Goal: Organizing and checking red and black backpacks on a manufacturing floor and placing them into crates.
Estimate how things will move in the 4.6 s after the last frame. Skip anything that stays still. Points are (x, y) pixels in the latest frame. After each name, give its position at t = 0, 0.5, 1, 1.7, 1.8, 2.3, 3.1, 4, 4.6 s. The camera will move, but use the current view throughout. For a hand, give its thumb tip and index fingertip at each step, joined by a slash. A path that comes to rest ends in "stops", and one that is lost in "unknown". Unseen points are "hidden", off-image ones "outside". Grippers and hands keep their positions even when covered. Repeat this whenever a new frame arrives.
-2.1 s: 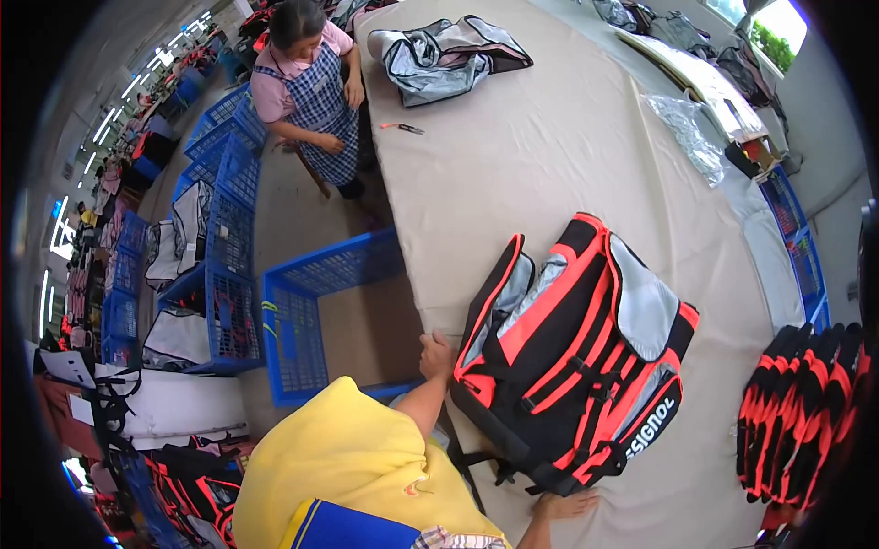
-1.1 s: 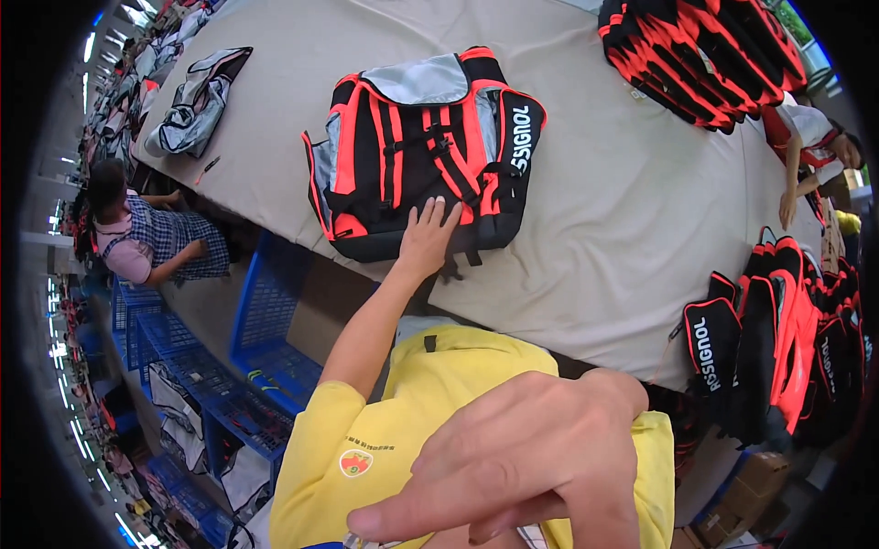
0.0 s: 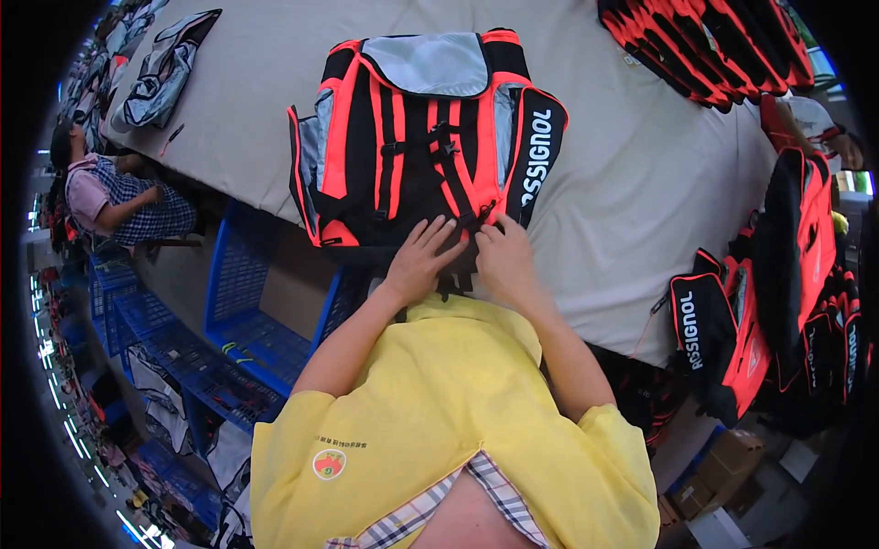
red and black Rossignol backpack: (426, 151) (436, 151) (449, 155) (436, 158) (436, 159) (432, 171) (433, 136) (435, 133) (409, 140)
left hand: (436, 267)/(466, 242) (448, 277)/(471, 249) (452, 296)/(476, 262) (436, 285)/(461, 256) (436, 284)/(461, 257) (406, 275)/(438, 260) (324, 47)/(328, 51) (336, 151)/(332, 153) (267, 216)/(279, 236)
right hand: (489, 246)/(486, 231) (512, 201)/(513, 197) (520, 219)/(524, 218) (506, 225)/(511, 226) (506, 225)/(511, 226) (528, 277)/(523, 295) (440, 202)/(454, 191) (370, 137)/(368, 115) (351, 169)/(380, 141)

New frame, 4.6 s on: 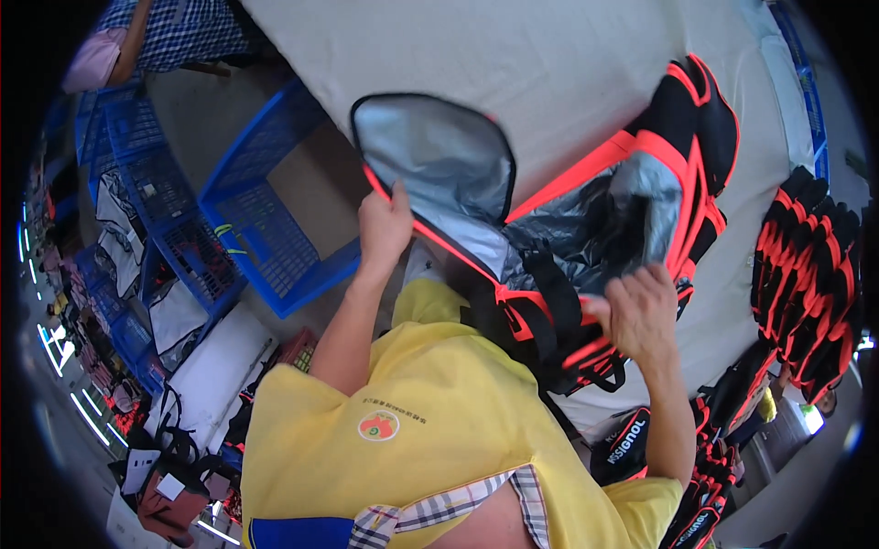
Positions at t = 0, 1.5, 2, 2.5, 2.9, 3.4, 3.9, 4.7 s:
red and black Rossignol backpack: (604, 240) (632, 234) (642, 235) (642, 251) (629, 238) (618, 232) (600, 231) (608, 228)
left hand: (401, 180)/(402, 213) (645, 215)/(644, 214) (616, 189)/(614, 185) (660, 177)/(662, 135) (603, 147)/(622, 122) (600, 152)/(619, 124) (577, 155)/(588, 128) (595, 146)/(612, 118)
right hand: (580, 304)/(621, 306) (568, 314)/(606, 328) (609, 307)/(660, 279) (532, 248)/(577, 233) (569, 257)/(581, 244) (700, 180)/(685, 186) (625, 107)/(614, 107) (805, 412)/(821, 394)

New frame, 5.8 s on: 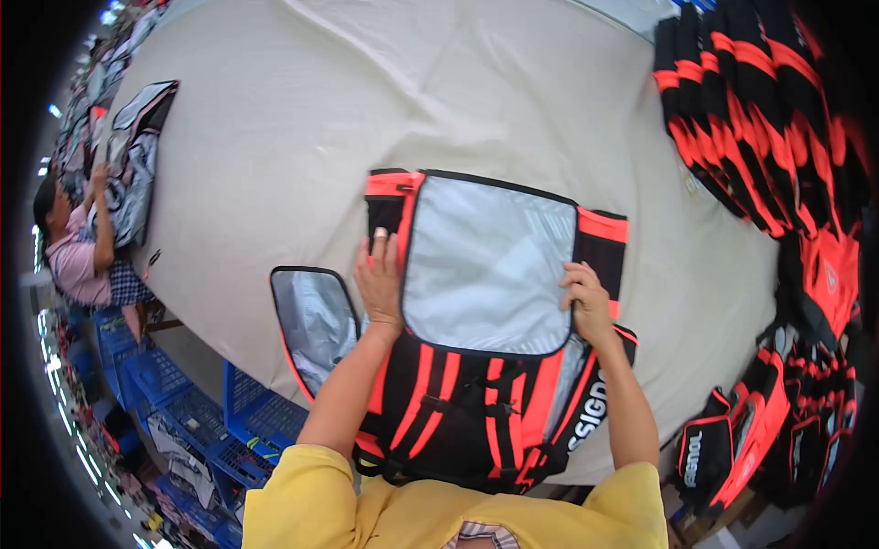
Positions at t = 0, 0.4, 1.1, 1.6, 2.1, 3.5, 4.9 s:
red and black Rossignol backpack: (481, 329) (484, 338) (511, 345) (478, 324) (476, 336) stops
small black thread snips: (669, 439) (669, 439) (669, 439) (664, 433) (660, 357) (567, 211) (570, 211)
left hand: (398, 264)/(391, 234) (407, 263)/(395, 233) (404, 283)/(375, 240) (397, 269)/(368, 229) (393, 260)/(386, 233) (402, 268)/(388, 237) (403, 267)/(389, 237)
right hand: (568, 296)/(567, 304) (565, 294)/(563, 303) (625, 351)/(634, 341) (653, 435)/(661, 435) (655, 365)/(653, 352) (569, 224)/(575, 216) (571, 218)/(576, 212)

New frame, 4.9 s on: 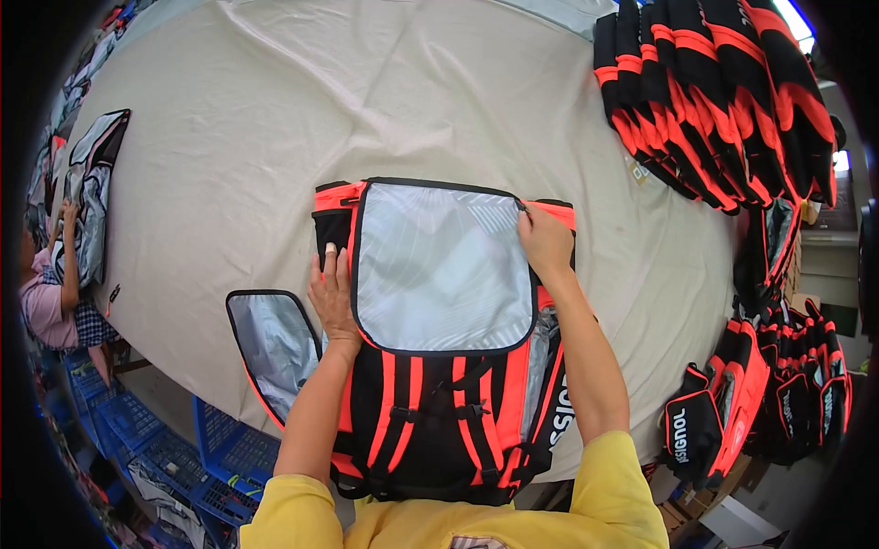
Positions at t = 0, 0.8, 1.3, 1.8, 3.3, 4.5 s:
red and black Rossignol backpack: (444, 343) (443, 341) (443, 342) (442, 340) (435, 356) (419, 373)
small black thread snips: (522, 207) (523, 203) (521, 205) (520, 204) (597, 453) (597, 453)
left hand: (357, 279)/(341, 249) (358, 280)/(339, 249) (355, 279)/(340, 249) (350, 280)/(339, 249) (357, 275)/(335, 241) (365, 386)/(316, 334)
right hand: (523, 214)/(528, 207) (527, 212)/(532, 201) (525, 214)/(529, 206) (524, 214)/(529, 209) (602, 459)/(613, 456) (515, 399)/(554, 363)

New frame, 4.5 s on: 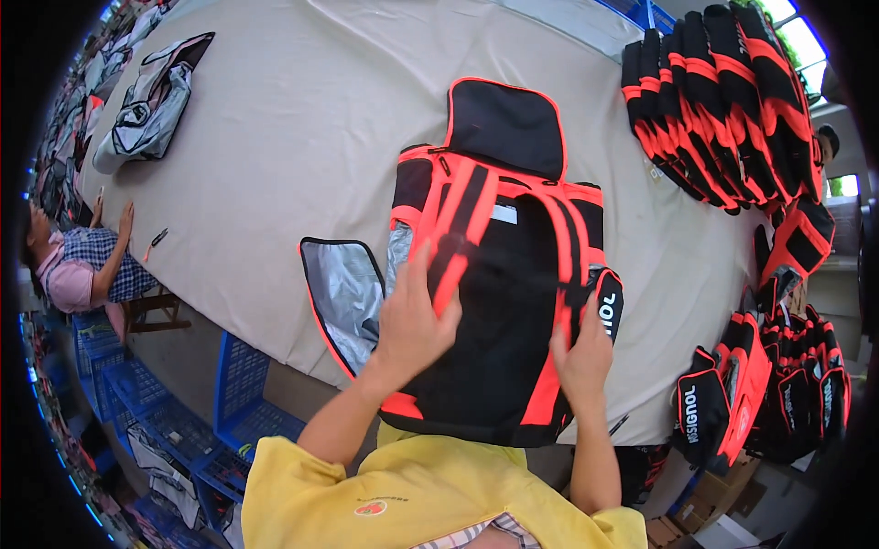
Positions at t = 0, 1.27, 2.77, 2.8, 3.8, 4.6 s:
red and black Rossignol backpack: (494, 288) (488, 292) (481, 328) (480, 327) (483, 346) (509, 360)
left hand: (452, 294)/(424, 240) (429, 223)/(465, 240) (522, 228)/(515, 221) (514, 234)/(506, 226) (488, 290)/(445, 247) (490, 417)/(480, 402)
right hand: (563, 327)/(595, 294) (565, 253)/(542, 248) (476, 425)/(479, 411) (482, 423)/(483, 412) (493, 452)/(482, 410) (572, 422)/(568, 413)

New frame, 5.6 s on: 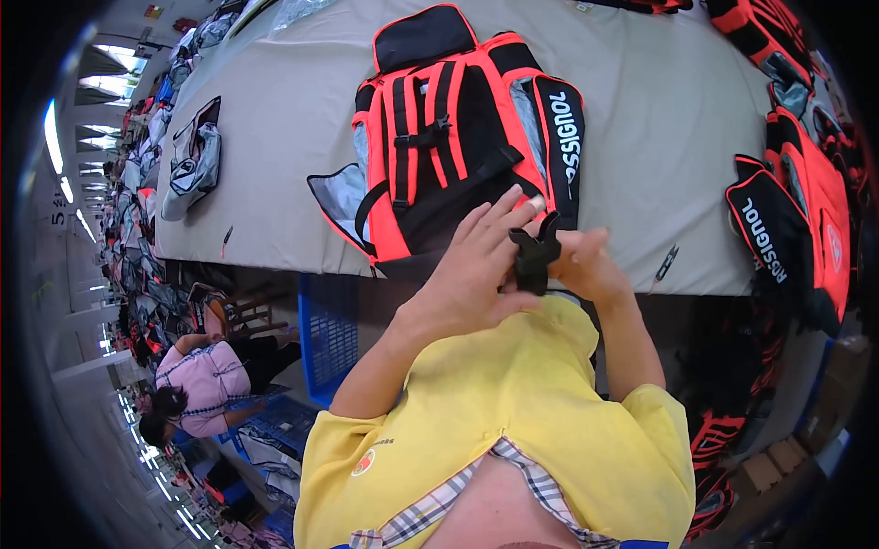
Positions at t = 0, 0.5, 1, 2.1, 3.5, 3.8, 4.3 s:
left hand: (530, 301)/(549, 220) (384, 218)/(388, 219) (405, 228)/(409, 228) (414, 225)/(417, 222) (487, 257)/(493, 222) (484, 250)/(486, 221) (489, 248)/(487, 235)
right hand: (561, 228)/(523, 239) (533, 270)/(530, 251) outside (551, 184)/(549, 170) (592, 243)/(592, 229) (581, 202)/(581, 186) (599, 215)/(613, 201)

